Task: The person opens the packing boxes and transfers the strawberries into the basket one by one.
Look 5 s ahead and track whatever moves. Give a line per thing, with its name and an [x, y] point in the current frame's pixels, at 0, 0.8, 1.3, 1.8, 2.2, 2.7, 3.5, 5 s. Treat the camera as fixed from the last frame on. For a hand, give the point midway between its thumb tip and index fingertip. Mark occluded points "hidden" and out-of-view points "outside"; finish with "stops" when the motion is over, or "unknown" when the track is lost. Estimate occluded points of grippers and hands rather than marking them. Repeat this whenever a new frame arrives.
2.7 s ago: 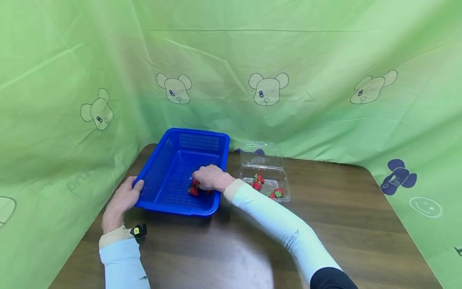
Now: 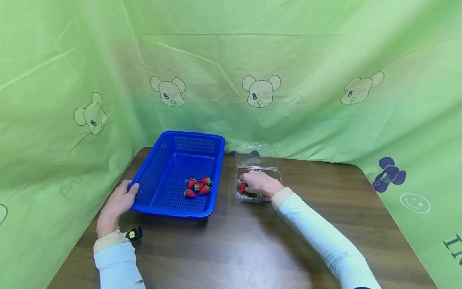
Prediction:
red strawberry: [243, 187] [244, 179] [227, 162] [203, 157] [188, 166] [181, 177] [184, 187] [182, 186]
right hand: [252, 190] [250, 183] [231, 165] [205, 159] [191, 170] [185, 181] [190, 190] [236, 164]

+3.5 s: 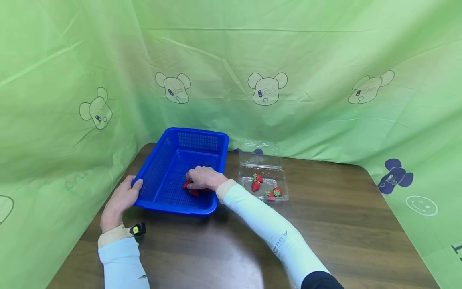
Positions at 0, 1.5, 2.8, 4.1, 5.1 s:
red strawberry: [256, 186] [256, 186] [256, 187] [244, 161] [193, 166]
right hand: [193, 187] [240, 162] [264, 190] [249, 164] [195, 168]

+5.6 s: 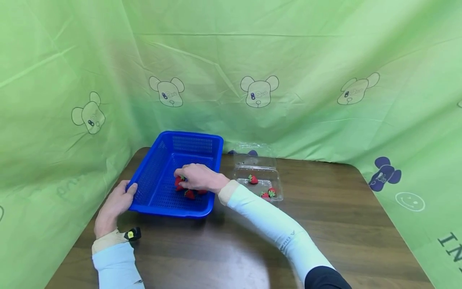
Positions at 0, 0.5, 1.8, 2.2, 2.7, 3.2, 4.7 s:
red strawberry: [179, 180] [177, 192] [180, 196] stops
red strawberry: [253, 180] [253, 180] [253, 180] [253, 180] [253, 180] [253, 179] [237, 163]
right hand: [181, 184] [179, 196] [208, 170] [229, 165] [249, 170] [259, 182] [240, 165]

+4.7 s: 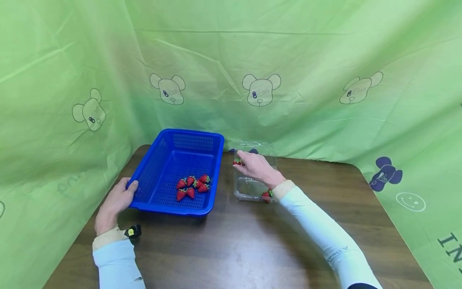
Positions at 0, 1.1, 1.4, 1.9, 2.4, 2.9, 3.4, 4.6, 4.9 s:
red strawberry: [238, 162] [197, 180] [193, 187] [195, 193] stops
right hand: [241, 164] [200, 182] [197, 190] [199, 196] [201, 180] [230, 165] [259, 175] [267, 196] [267, 193]

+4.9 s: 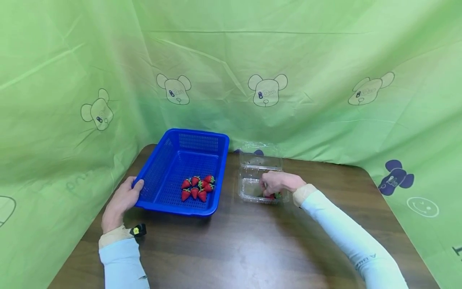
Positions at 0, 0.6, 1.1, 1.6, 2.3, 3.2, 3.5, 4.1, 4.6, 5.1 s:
red strawberry: [269, 193] [261, 173] [243, 168] [220, 171] [196, 190] [197, 202] [203, 207] stops
right hand: [272, 195] [264, 178] [244, 170] [223, 173] [198, 194] [195, 201] [204, 184] [253, 171] [278, 190] [283, 189]

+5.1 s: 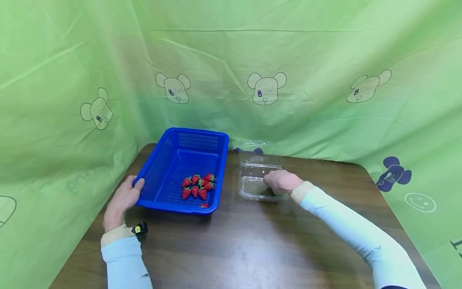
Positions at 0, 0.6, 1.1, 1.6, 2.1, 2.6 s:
red strawberry: [276, 190] [276, 190] [273, 184] [251, 167] [219, 171] [190, 191]
right hand: [283, 187] [279, 187] [276, 184] [256, 169] [223, 172] [195, 195]

